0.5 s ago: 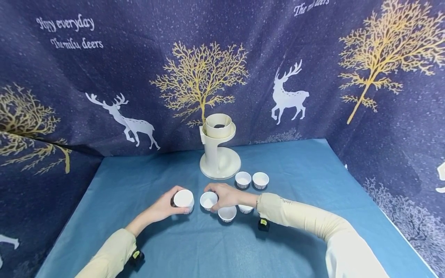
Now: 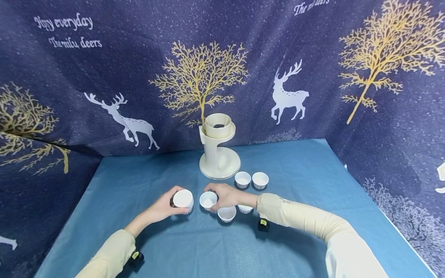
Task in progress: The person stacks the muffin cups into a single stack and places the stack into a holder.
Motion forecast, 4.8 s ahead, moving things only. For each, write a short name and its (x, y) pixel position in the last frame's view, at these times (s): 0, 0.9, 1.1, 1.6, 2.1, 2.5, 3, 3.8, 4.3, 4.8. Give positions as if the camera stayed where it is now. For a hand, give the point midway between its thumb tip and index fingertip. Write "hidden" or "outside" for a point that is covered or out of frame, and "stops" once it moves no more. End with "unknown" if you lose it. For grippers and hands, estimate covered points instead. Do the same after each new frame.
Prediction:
white muffin cup: (208, 201) (207, 194) (205, 193) (204, 194) (205, 194) (204, 193) (203, 191) (196, 188) (192, 190) (187, 193)
right hand: (206, 202) (203, 196) (203, 195) (201, 195) (201, 195) (200, 194) (199, 192) (192, 190) (189, 192) (184, 195)

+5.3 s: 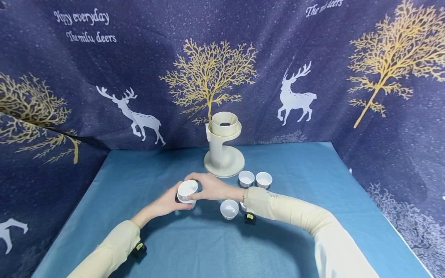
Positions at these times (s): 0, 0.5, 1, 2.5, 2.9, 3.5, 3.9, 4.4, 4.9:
right hand: (185, 191) (181, 193) (183, 194) (185, 195) (187, 194) (193, 196) (198, 193) (205, 192) (211, 194)

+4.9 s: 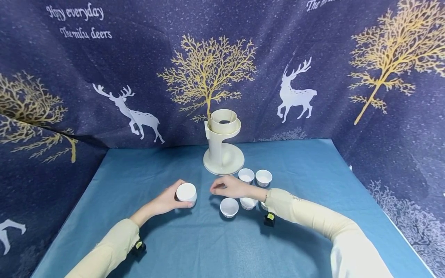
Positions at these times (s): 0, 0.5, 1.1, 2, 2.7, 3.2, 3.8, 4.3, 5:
right hand: (210, 192) (216, 202) (224, 209) (227, 211) (227, 212) (226, 211) (226, 210) (224, 208) (221, 205)

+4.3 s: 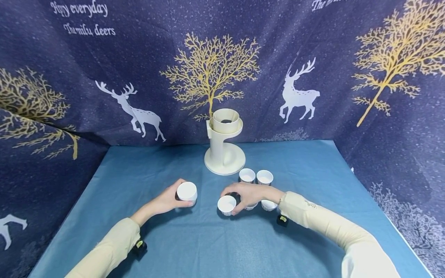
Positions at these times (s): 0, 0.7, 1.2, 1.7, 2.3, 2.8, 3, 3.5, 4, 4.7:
white muffin cup: (227, 205) (224, 202) (222, 200) (220, 200) (215, 197) (210, 194) (207, 192) (201, 189) (198, 188) (187, 188)
right hand: (225, 208) (222, 205) (219, 202) (218, 202) (212, 199) (207, 196) (204, 194) (198, 192) (193, 191) (185, 190)

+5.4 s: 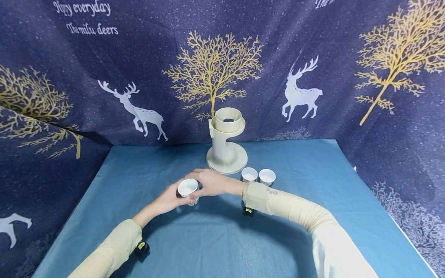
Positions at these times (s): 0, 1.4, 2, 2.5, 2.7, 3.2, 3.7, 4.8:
right hand: (185, 190) (188, 191) (201, 186) (208, 183) (212, 183) (219, 180) (227, 176) (242, 174)

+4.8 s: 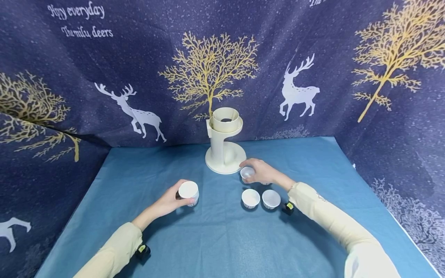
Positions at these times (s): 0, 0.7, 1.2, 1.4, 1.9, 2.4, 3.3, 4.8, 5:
white muffin cup: (248, 175) (248, 175) (247, 174) (247, 175) (246, 175) (244, 174) (239, 174) (228, 180) (226, 180)
right hand: (241, 174) (246, 175) (245, 175) (245, 175) (244, 175) (242, 174) (237, 174) (226, 181) (224, 181)

